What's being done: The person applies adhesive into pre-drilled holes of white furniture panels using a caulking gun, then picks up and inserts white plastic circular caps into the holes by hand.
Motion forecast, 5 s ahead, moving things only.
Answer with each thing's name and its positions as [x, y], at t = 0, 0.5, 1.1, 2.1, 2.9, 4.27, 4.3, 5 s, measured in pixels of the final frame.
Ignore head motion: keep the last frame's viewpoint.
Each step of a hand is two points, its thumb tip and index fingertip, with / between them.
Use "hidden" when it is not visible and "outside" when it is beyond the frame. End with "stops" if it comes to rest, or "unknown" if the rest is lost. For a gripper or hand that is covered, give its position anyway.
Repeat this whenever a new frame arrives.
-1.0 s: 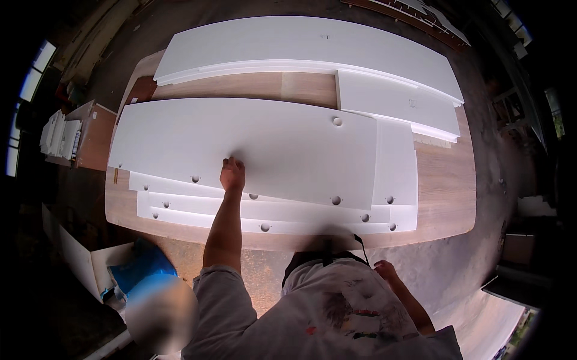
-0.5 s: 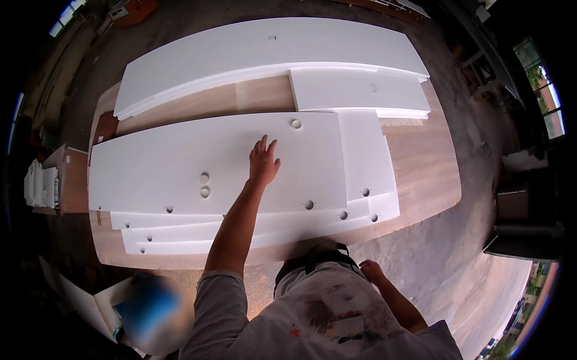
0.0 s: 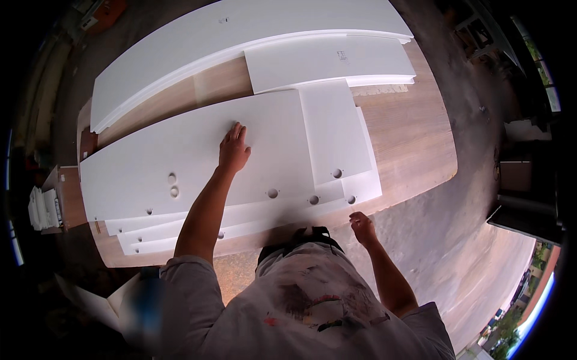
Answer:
white plastic round cap: [237, 127] [219, 166] stops
long white panel with three holes: [167, 219] [167, 219] [167, 219] [167, 219] [167, 219] [194, 219] stops
white panel with two holes: [234, 215] [234, 215] [234, 215] [219, 221] [222, 223] hidden hidden hidden
left hand: [249, 149]/[246, 127] [221, 231]/[209, 222] [149, 240]/[155, 245] [146, 236]/[153, 242] [141, 240]/[146, 242] [133, 241]/[133, 239] [133, 241]/[133, 239] [147, 220]/[144, 231]
right hand: [354, 221]/[352, 217] [355, 173]/[370, 162] [349, 201]/[354, 208] [331, 196]/[325, 205] [342, 185]/[340, 194] [360, 171]/[356, 173] [360, 171]/[356, 172] [304, 194]/[304, 197]

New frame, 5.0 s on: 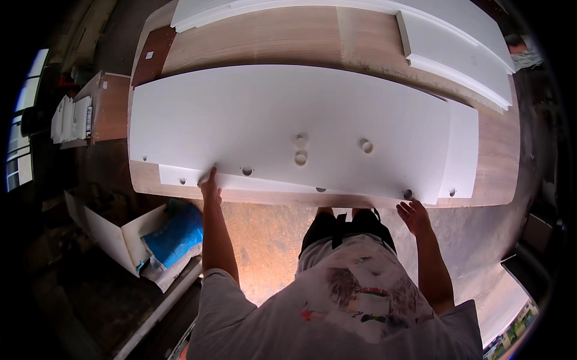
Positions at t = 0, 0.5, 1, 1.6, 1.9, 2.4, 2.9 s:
white plastic round cap: [367, 146] [367, 146] [367, 146] [367, 146] [367, 146] [411, 158] hidden
white plastic round cap: [301, 142] [301, 142] [301, 142] [301, 142] [301, 142] [381, 155] hidden
white plastic round cap: [300, 158] [300, 158] [300, 158] [300, 158] [300, 158] [385, 172] hidden
long white panel with three holes: [296, 124] [311, 124] [337, 133] [323, 132] stops
left hand: [220, 167]/[207, 176] [239, 167]/[227, 178] [216, 174]/[224, 175] [216, 173]/[221, 179] [306, 183]/[289, 161] [385, 175]/[385, 161] [363, 205]/[362, 184]
right hand: [417, 199]/[412, 199] [405, 188]/[399, 189] [442, 187]/[439, 193] [454, 189]/[451, 186] [436, 181]/[452, 166] [406, 161]/[404, 152] [360, 176]/[345, 178]

